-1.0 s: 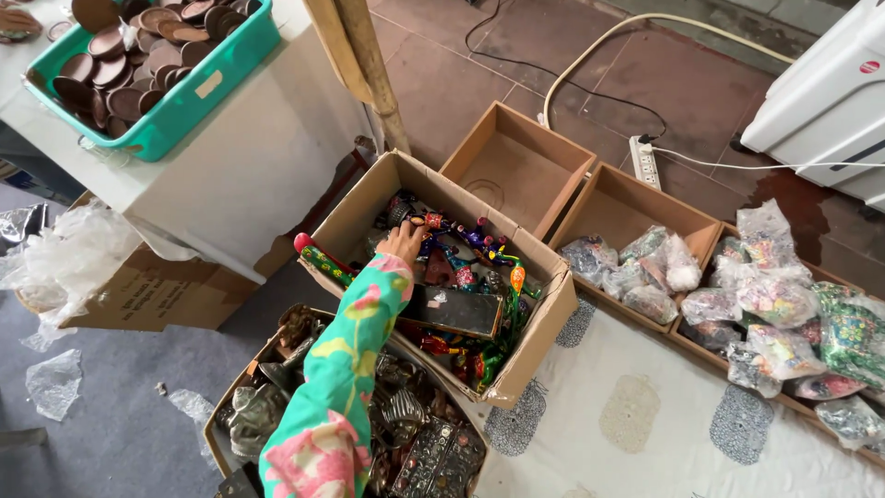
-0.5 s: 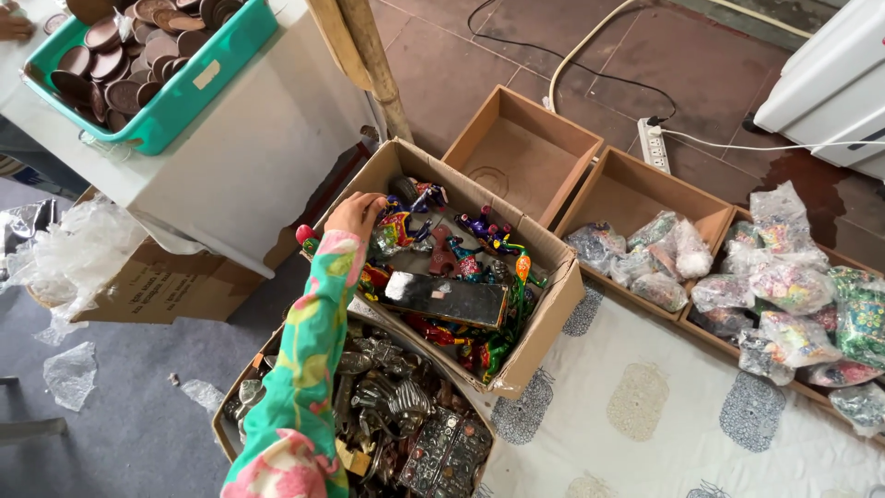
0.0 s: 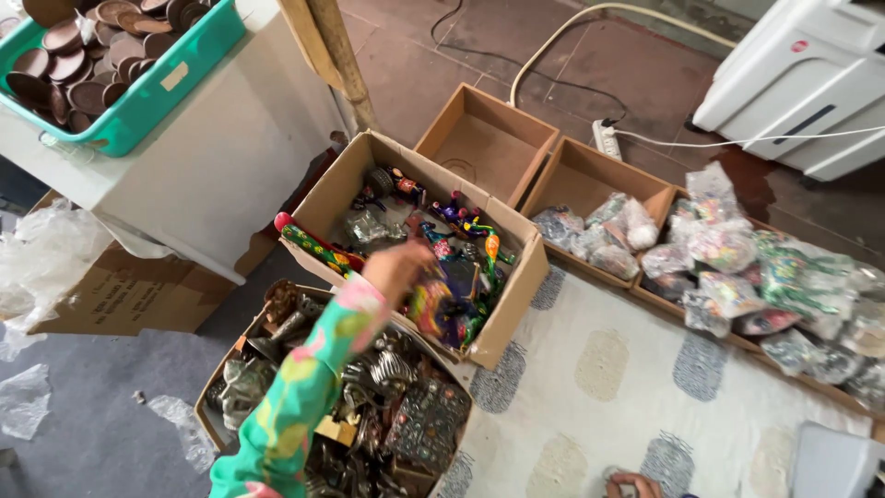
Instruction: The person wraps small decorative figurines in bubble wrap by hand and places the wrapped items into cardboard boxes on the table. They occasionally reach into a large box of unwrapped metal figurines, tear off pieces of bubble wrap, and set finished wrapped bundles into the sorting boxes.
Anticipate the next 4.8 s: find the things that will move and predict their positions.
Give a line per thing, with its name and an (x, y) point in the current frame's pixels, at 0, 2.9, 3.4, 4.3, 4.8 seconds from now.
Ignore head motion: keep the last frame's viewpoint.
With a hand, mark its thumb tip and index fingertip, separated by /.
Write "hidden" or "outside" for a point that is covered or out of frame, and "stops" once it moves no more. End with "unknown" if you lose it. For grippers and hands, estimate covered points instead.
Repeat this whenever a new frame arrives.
blue painted camel figurine: (434, 304) (606, 428) (610, 431) (614, 464) (612, 471)
left hand: (421, 265)/(433, 261) (565, 449)/(573, 451) (572, 451)/(578, 453) (594, 462)/(587, 456) (591, 472)/(585, 467)

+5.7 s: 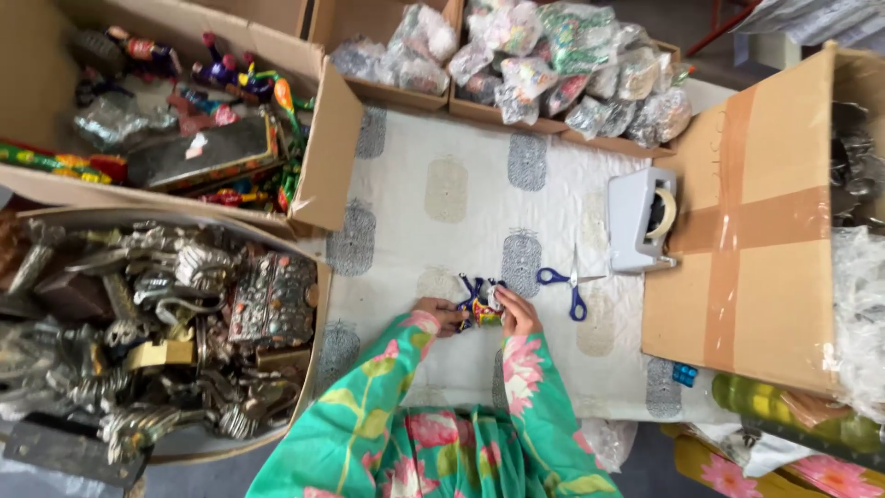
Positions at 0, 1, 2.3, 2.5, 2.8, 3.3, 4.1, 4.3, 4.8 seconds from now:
small white wiping cloth: (496, 296) (496, 298) (526, 294) (501, 301) (516, 289) (516, 287) (540, 299) (506, 298) (508, 297)
left hand: (467, 315)/(462, 313) (465, 315)/(459, 316) (461, 296)/(462, 291) stops
right hand: (509, 307)/(499, 293) (477, 327)/(482, 291) (524, 313)/(530, 291) (500, 316)/(490, 304) (508, 304)/(501, 296) (514, 301)/(507, 286) (526, 317)/(529, 300) (509, 308)/(498, 289) (506, 304)/(499, 294)

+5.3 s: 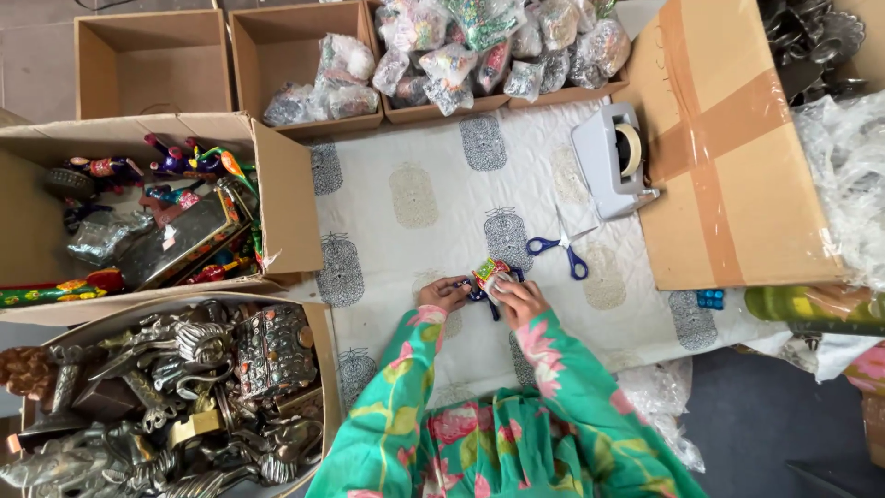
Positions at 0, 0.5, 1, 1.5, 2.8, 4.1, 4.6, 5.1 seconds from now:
blue painted camel figurine: (489, 278) (489, 277) (485, 286) (479, 288) (488, 281) (490, 277) (493, 279) (470, 275)
small white wiping cloth: (496, 286) (486, 291) (503, 268) (489, 274) (502, 295) (524, 278) (528, 292) (473, 245)
right hand: (508, 305)/(496, 294) (497, 310)/(485, 299) (507, 284)/(500, 274) (497, 286)/(490, 266) (501, 302)/(501, 286) (526, 291)/(520, 270) (528, 303)/(525, 289) (464, 262)/(464, 241)

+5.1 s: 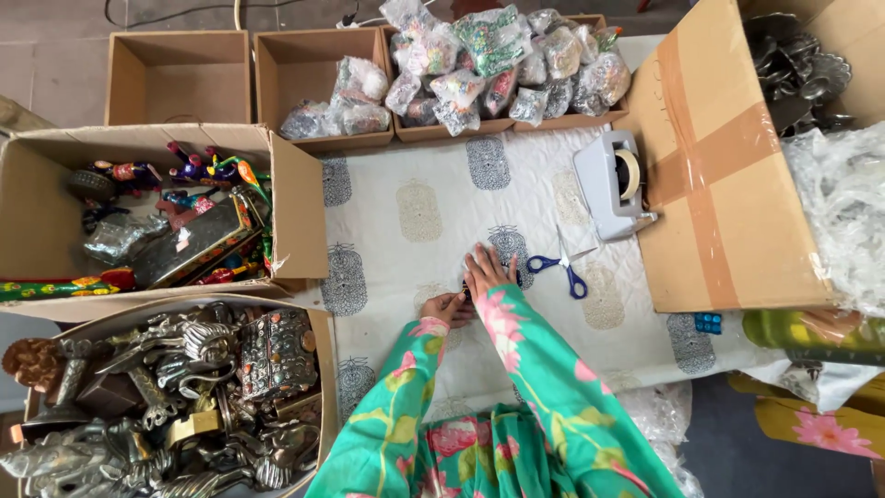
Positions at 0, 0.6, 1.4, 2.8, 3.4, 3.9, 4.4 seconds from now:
blue painted camel figurine: (473, 289) (495, 295) (484, 292) (489, 295) (475, 304) (481, 299) (488, 294)
small white wiping cloth: (477, 259) (529, 310) (489, 282) (530, 267) (497, 284) (498, 282) (512, 284)
right hand: (467, 275)/(468, 255) (534, 324)/(520, 306) (481, 309)/(490, 272) (529, 280)/(527, 262) (490, 305)/(477, 293) (510, 298)/(499, 279) (524, 301)/(516, 280)

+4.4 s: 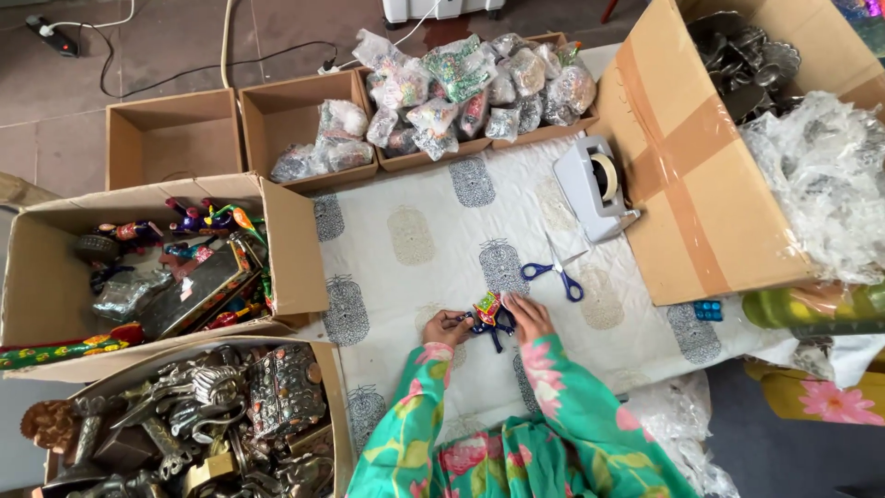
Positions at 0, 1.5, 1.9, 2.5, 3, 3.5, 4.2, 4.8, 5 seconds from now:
small white wiping cloth: (507, 300) (492, 306) (482, 311) (495, 300) (510, 305) (500, 330) (484, 282) (488, 302) (492, 288)
right hand: (521, 316)/(511, 296) (504, 325)/(495, 317) (491, 318)/(481, 315) (505, 322)/(490, 304) (524, 319)/(514, 303) (501, 347)/(498, 321) (485, 286)/(481, 275) (493, 317)/(488, 302) (490, 300)/(484, 282)

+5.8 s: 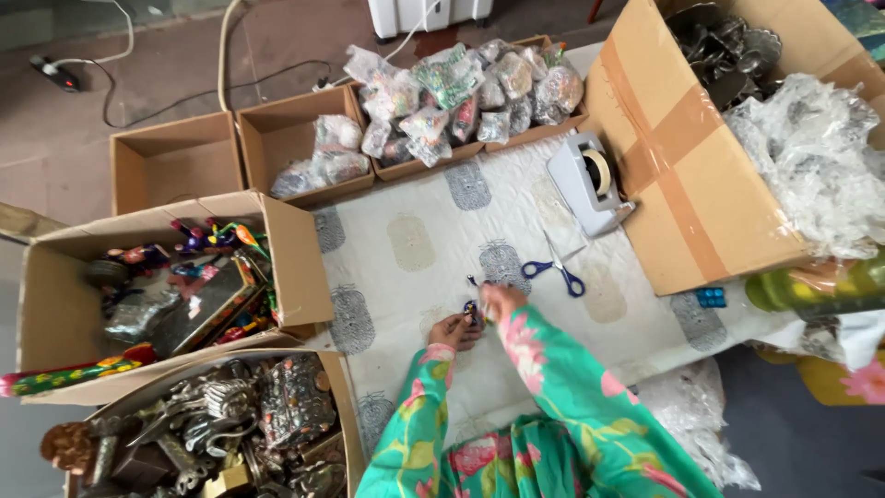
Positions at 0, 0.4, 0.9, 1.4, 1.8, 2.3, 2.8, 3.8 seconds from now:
blue painted camel figurine: (477, 306) (498, 313) (495, 316) (494, 313) (476, 301) (469, 302) (477, 296) (487, 299)
small white wiping cloth: (488, 292) (527, 318) (502, 299) (505, 297) (487, 284) (462, 285) (480, 301) (543, 309)
right hand: (488, 297)/(483, 285) (533, 324)/(526, 315) (510, 306)/(508, 293) (501, 299)/(508, 295) (490, 300)/(485, 287) (466, 290)/(466, 286) (496, 315)/(484, 305) (544, 320)/(541, 308)

